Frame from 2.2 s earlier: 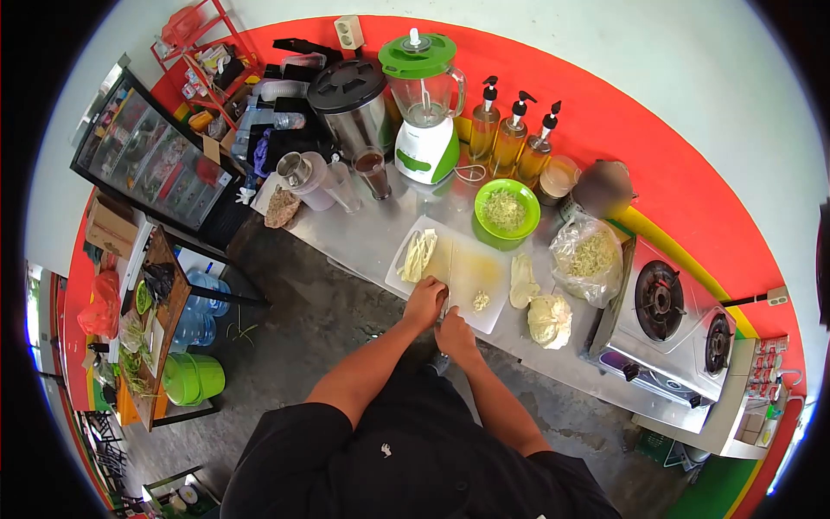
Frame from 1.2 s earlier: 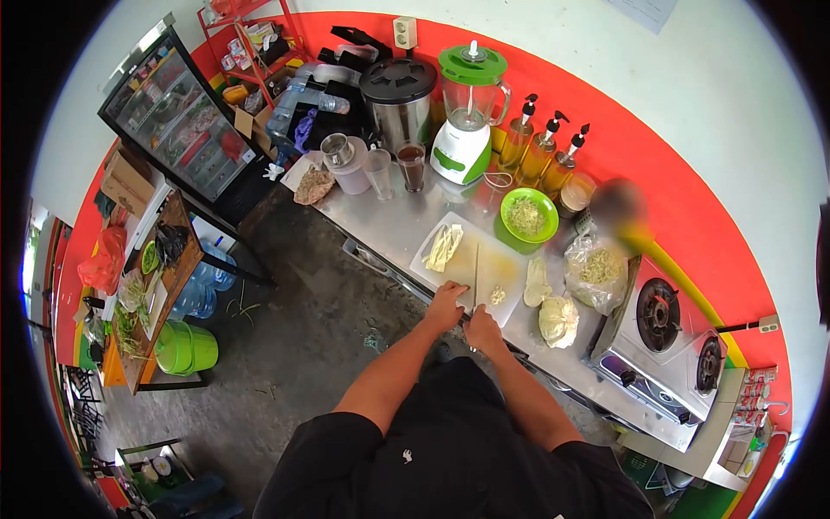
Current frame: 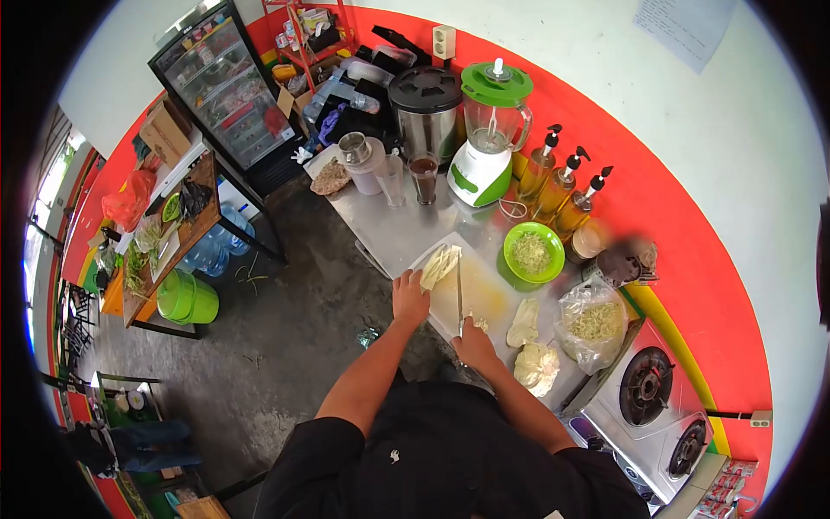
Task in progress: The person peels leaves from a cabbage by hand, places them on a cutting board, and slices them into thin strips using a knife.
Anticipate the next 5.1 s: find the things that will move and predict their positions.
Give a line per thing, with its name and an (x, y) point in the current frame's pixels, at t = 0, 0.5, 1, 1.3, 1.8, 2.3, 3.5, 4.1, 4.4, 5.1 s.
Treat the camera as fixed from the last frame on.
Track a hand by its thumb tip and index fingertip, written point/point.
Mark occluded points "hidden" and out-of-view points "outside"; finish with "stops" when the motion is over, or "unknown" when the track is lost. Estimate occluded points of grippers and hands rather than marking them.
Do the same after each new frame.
kitchen knife: (460, 296) (448, 283) (450, 285) (450, 286) (470, 277) (494, 290) (475, 308) (469, 305) (467, 303) (464, 299)
small cabbage strip: hidden hidden hidden hidden (440, 308) (437, 303) (464, 318) (463, 318) (463, 316) hidden
left hand: (423, 288)/(421, 269) (430, 285)/(423, 281) (425, 273)/(423, 269) (427, 272)/(427, 268) (439, 299)/(442, 298) (445, 301)/(444, 296) (463, 315)/(464, 313) stops
right hand: (456, 336)/(467, 325) (448, 322)/(459, 310) (448, 327)/(460, 316) (449, 329)/(460, 317) (450, 311)/(459, 299) (470, 321)/(481, 315) (465, 347)/(477, 342) (467, 344)/(472, 338) (462, 341)/(473, 336) (459, 342)/(472, 334)

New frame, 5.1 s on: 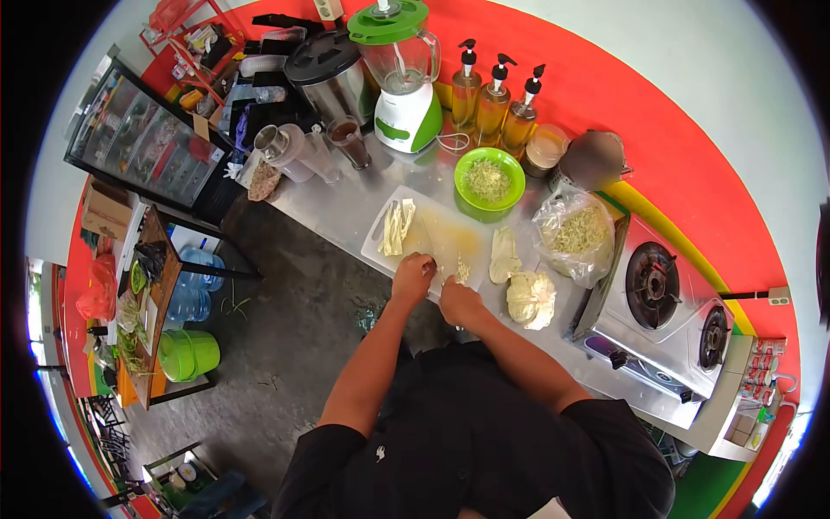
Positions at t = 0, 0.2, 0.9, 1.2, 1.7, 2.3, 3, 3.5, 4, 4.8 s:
left hand: (433, 266)/(430, 264) (434, 268)/(431, 264) (432, 272)/(431, 269) (429, 271)/(429, 268) (429, 271)/(428, 269) (413, 273)/(423, 269) (406, 268)/(423, 265) stops
right hand: (442, 296)/(453, 284) (442, 296)/(453, 285) (446, 297)/(450, 284) (442, 300)/(451, 285) (438, 294)/(448, 282) (423, 298)/(441, 296) (416, 295)/(433, 294) (419, 296)/(431, 293) (416, 285)/(434, 287) (417, 283)/(434, 284)

